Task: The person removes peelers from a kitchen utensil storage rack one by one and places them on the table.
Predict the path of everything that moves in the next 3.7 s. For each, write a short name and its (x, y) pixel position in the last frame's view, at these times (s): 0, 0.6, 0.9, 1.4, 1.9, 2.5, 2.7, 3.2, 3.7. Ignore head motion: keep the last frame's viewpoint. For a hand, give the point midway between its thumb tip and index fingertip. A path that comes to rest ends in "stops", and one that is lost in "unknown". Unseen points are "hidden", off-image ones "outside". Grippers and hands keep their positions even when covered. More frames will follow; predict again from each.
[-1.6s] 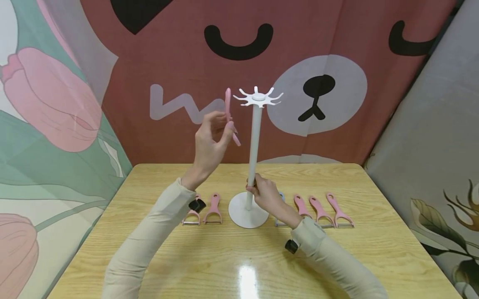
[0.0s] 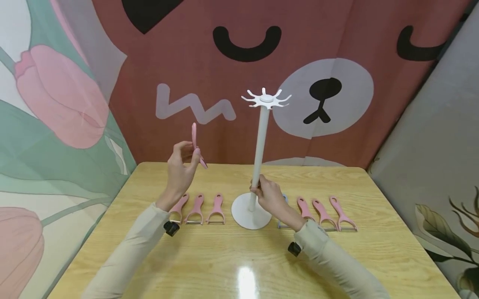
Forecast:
pink peeler: (195, 146) (182, 160) (176, 167) (164, 178) (161, 189) (161, 198) (162, 199) stops
left hand: (196, 147) (183, 161) (178, 167) (166, 178) (162, 189) (164, 198) (163, 200) (163, 204) (164, 207)

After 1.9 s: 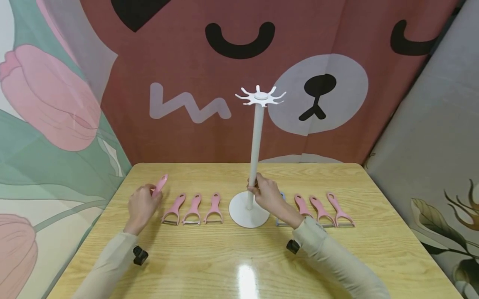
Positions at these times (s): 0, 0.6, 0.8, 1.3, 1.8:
pink peeler: (156, 190) (157, 199) (158, 200) stops
left hand: (158, 190) (160, 199) (159, 201) (159, 205) (160, 209)

